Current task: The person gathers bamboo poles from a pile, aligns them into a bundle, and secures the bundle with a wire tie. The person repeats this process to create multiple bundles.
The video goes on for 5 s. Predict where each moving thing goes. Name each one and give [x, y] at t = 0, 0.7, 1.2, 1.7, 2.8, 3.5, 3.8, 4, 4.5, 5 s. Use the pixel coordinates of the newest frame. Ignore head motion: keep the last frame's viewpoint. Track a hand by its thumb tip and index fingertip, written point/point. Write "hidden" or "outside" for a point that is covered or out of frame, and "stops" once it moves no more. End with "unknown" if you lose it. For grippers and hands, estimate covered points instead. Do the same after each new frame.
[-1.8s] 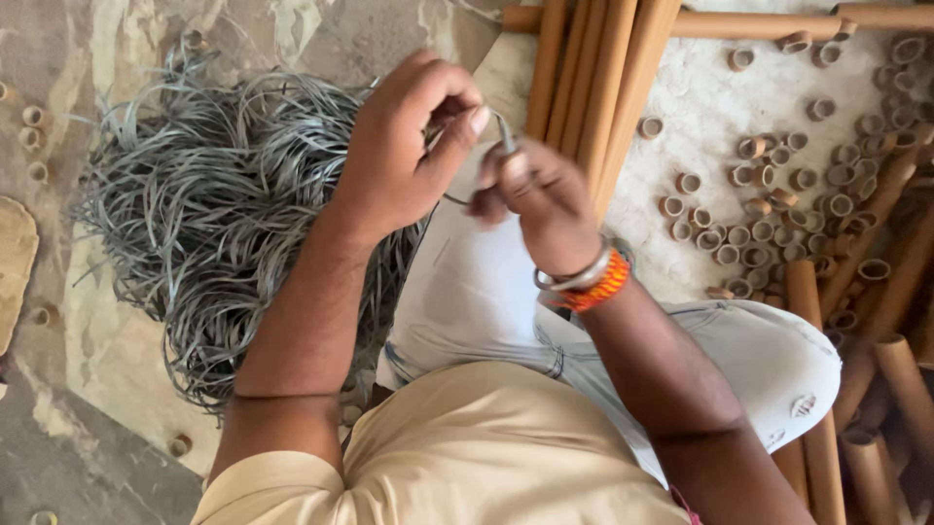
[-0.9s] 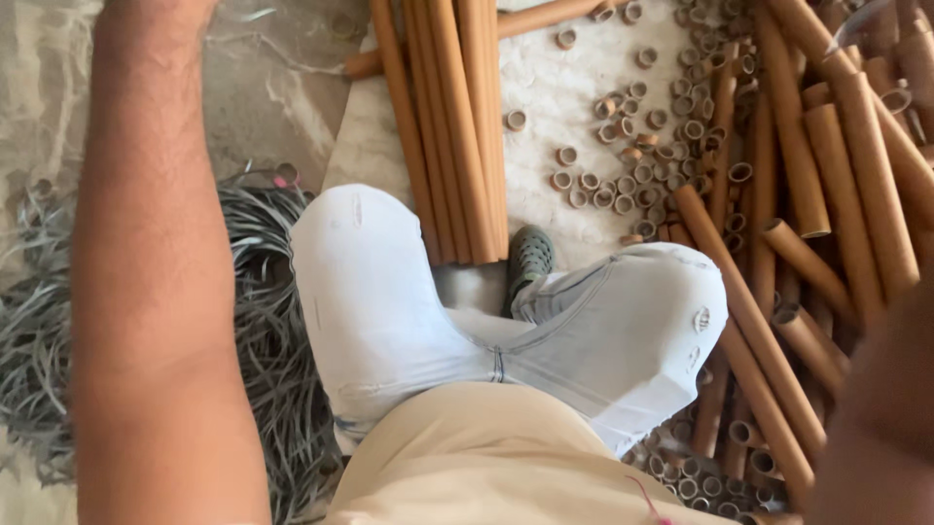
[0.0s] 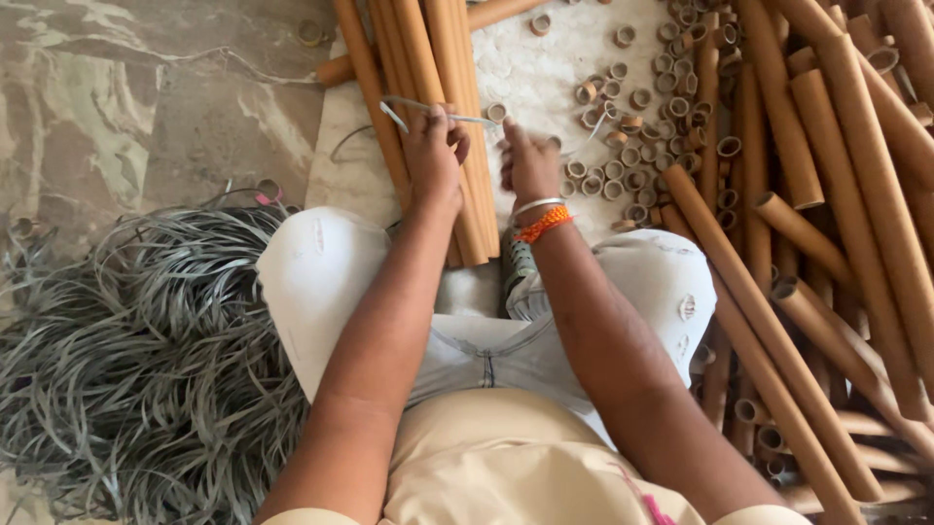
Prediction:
gray plastic tie strap: [470, 120] [431, 113] [426, 92] [428, 77] [457, 156] [467, 191] hidden hidden hidden hidden
bundle of brown cardboard tubes: [426, 95] [426, 95] [426, 95] [426, 95] [443, 108] [491, 66] [537, 131] [523, 159] [522, 211] [566, 208]
left hand: [440, 109]/[456, 114] [382, 103]/[396, 110] [407, 88]/[415, 93] [335, 76]/[344, 83] [414, 137]/[429, 137] [411, 102]/[432, 101] [448, 106]/[461, 101] [412, 78]/[428, 69] [436, 81]/[455, 75] [486, 77]/[501, 77]
right hand: [509, 120]/[499, 141] [470, 100]/[465, 128] [458, 86]/[452, 91] [521, 58]/[514, 62] [490, 120]/[474, 121] [515, 88]/[498, 82] [537, 122]/[527, 106] [544, 124]/[543, 100] [554, 133]/[564, 98] [558, 127]/[573, 84]

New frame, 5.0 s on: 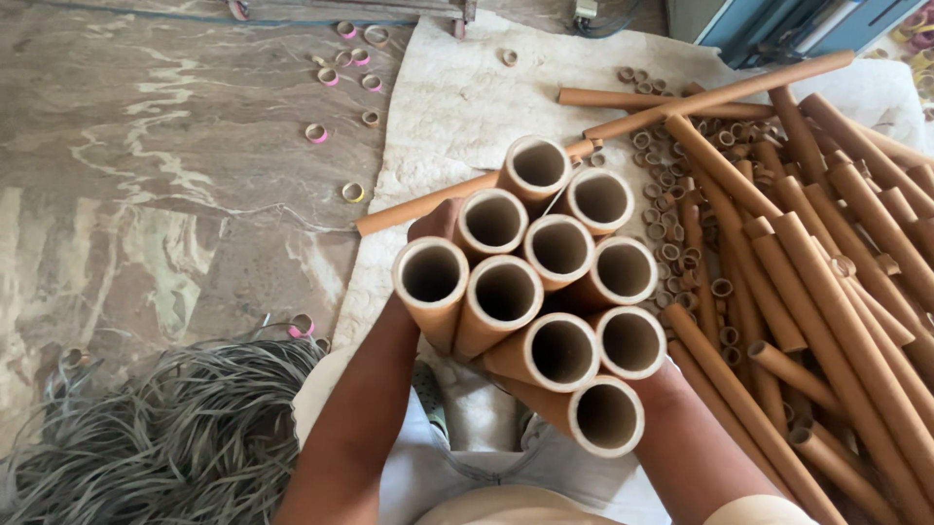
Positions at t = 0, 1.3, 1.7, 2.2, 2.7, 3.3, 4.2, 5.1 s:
gray plastic tie strap: hidden hidden [491, 315] [501, 286] [511, 256] [495, 260] [471, 265] [438, 310]
bundle of brown cardboard tubes: [525, 299] [504, 213] [513, 208] [520, 300] [562, 377] [471, 233] [485, 190] [467, 213]
left hand: [456, 210]/[468, 211] [397, 245]/[391, 247] [464, 315]/[449, 329] [459, 307]/[460, 314] [500, 429]/[488, 404] [488, 345]/[449, 313] [481, 274]/[460, 272] [456, 314]/[459, 327]
right hand: [516, 247]/[524, 217] [589, 227]/[600, 183] [524, 301]/[531, 279] [553, 284]/[557, 288] [602, 191]/[595, 206] [515, 290]/[519, 292] [507, 254]/[526, 252] [475, 323]/[474, 324]

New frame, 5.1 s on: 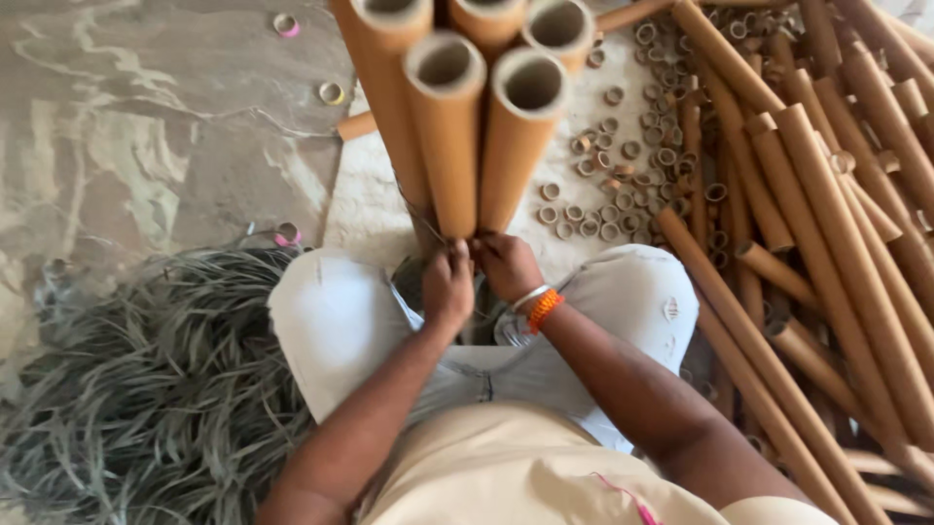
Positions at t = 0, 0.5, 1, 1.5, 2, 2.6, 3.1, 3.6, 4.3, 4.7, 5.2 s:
gray plastic tie strap: [435, 233] [451, 242] [454, 263] [465, 259] [488, 244] [483, 246] [484, 246] [493, 255] [502, 238] [503, 238] [495, 247]
bundle of brown cardboard tubes: [464, 124] [472, 138] [475, 145] [453, 127] [437, 129] [354, 154] [360, 154] [362, 175] [375, 168] [389, 156] [380, 151]
left hand: [454, 237]/[458, 252] [510, 297]/[515, 317] [490, 291]/[470, 288] [450, 295]/[456, 292] [490, 299]/[480, 297] [486, 307]/[479, 303] [487, 314]/[488, 308] [485, 306]/[482, 304] [487, 298]/[482, 299] stops
right hand: [475, 247]/[473, 248] [491, 248]/[486, 258] [494, 287]/[486, 285] [517, 245]/[522, 241] [520, 236]/[527, 234] [492, 231]/[493, 228] [499, 222]/[496, 220] [494, 232]/[496, 207] [498, 245]/[504, 205] [505, 237]/[507, 205] [513, 237]/[512, 232]

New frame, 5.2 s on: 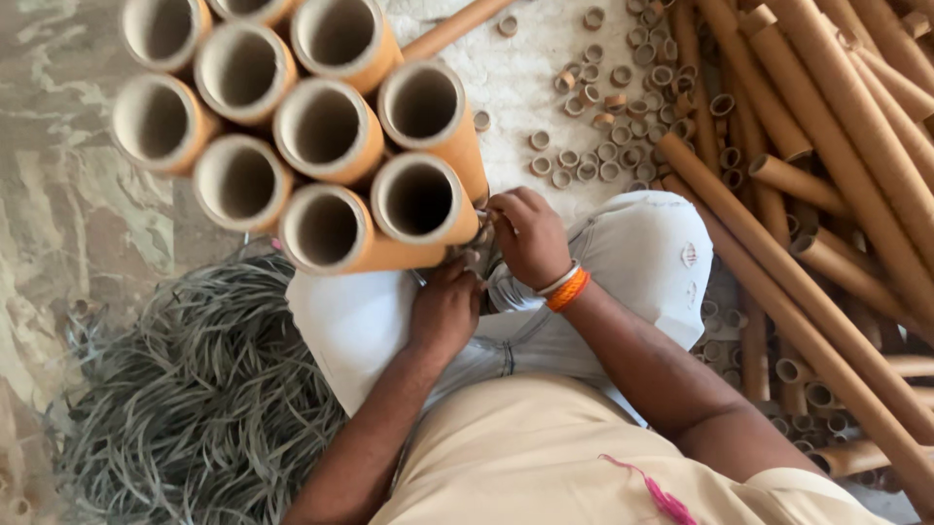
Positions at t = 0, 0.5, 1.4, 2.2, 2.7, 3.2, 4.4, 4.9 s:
gray plastic tie strap: [480, 230] [474, 226] [521, 264] [502, 268] [475, 246] [481, 243] [489, 248] [465, 228]
bundle of brown cardboard tubes: [336, 153] [343, 148] [396, 128] [352, 166] [336, 157] [343, 155] [360, 148] [331, 114]
left hand: [480, 285]/[474, 282] [481, 279]/[473, 273] [488, 250]/[505, 263] [511, 329]/[507, 322] [508, 334]/[498, 328] [511, 272]/[510, 296] [485, 288]/[472, 296] [440, 296]/[427, 312]
right hand: [497, 217]/[494, 212] [529, 170]/[524, 176] [527, 219]/[512, 214] [506, 222]/[501, 232] [506, 207]/[500, 189] [505, 271]/[489, 253] [517, 268]/[514, 263] [506, 169]/[516, 163]

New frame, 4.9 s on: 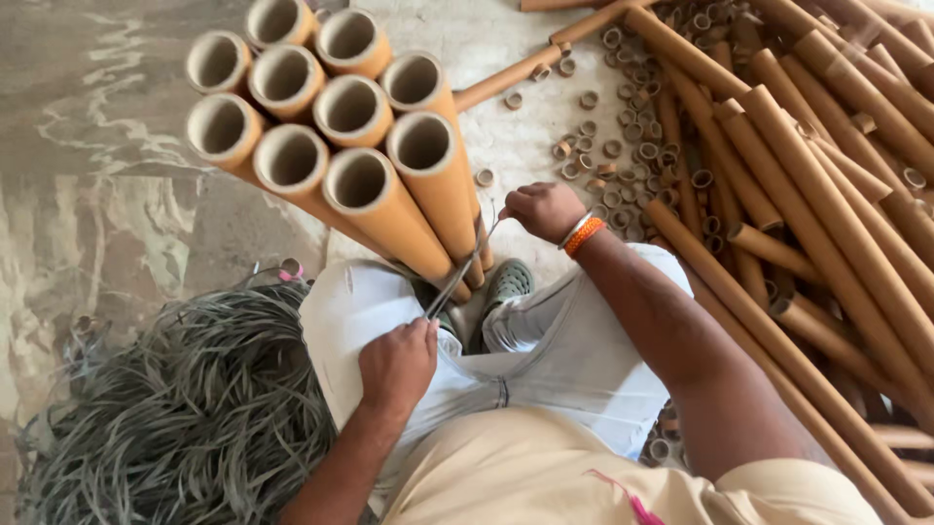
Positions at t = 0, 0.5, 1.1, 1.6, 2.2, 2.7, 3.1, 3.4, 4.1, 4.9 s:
gray plastic tie strap: [464, 267] [464, 260] [480, 256] [490, 255] [483, 274] [482, 263] [487, 268] [481, 278] [485, 271] [465, 301]
bundle of brown cardboard tubes: [358, 160] [349, 157] [362, 155] [367, 156] [371, 176] [370, 172] [386, 175] [404, 162] [465, 135] [449, 174]
left hand: [438, 326]/[424, 342] [464, 336]/[460, 330] [474, 294]/[473, 275] [494, 293]/[496, 252] [466, 313]/[455, 323] [472, 326]/[457, 339] [471, 329]/[460, 337] [282, 261]/[211, 192] [379, 106]/[433, 22] [468, 312]/[377, 239]
right hand: [503, 220]/[512, 215] [519, 228]/[505, 236] [494, 277]/[491, 286] [518, 267]/[512, 284] [507, 265]/[513, 264] [494, 222]/[515, 217] [513, 217]/[532, 209] [532, 184]/[523, 146] [556, 134]/[512, 128] [494, 180]/[474, 178]

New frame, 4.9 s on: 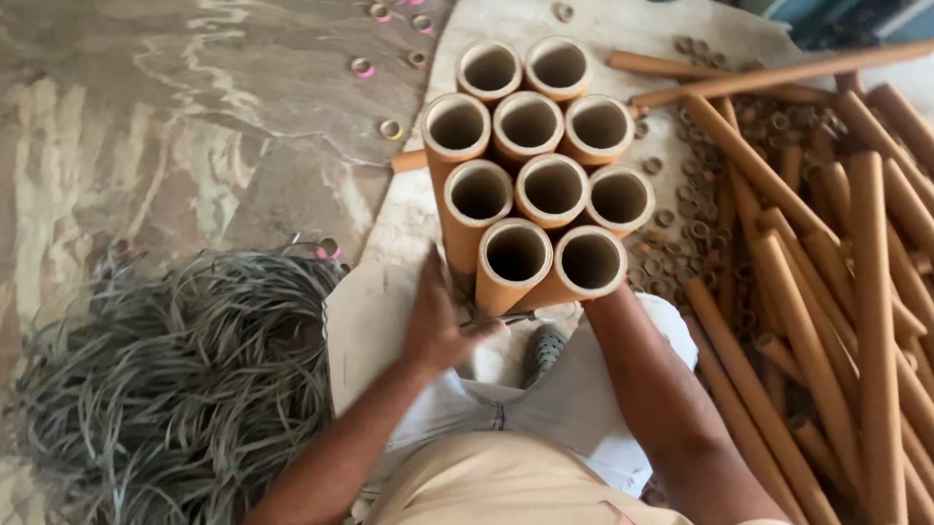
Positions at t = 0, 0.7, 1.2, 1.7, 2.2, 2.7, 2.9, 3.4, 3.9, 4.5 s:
gray plastic tie strap: [496, 318] [407, 174] [148, 212] outside hidden hidden hidden hidden hidden hidden
bundle of brown cardboard tubes: [525, 197] [392, 228] [126, 240] outside hidden hidden hidden hidden hidden hidden
single brown cardboard tube: [874, 332] [874, 332] [874, 332] [874, 332] [874, 332] [874, 332] [874, 332] [853, 337] [779, 281] [474, 109]
left hand: [511, 327]/[449, 234] [440, 328]/[428, 303] [9, 185]/outside [286, 231]/[288, 230] [423, 212]/[422, 203] [477, 253]/[470, 233] [470, 256]/[467, 238] [438, 272]/[435, 253] [504, 255]/[501, 237] [479, 217]/[467, 208]
right hand: [562, 215]/[543, 208] [344, 297]/[335, 253] [226, 397]/[121, 359] [447, 301]/[427, 265] [523, 314]/[513, 282] [624, 254]/[627, 238] [663, 262]/[674, 256] [796, 393]/[860, 392] [710, 360]/[730, 363] [479, 214]/[494, 215]

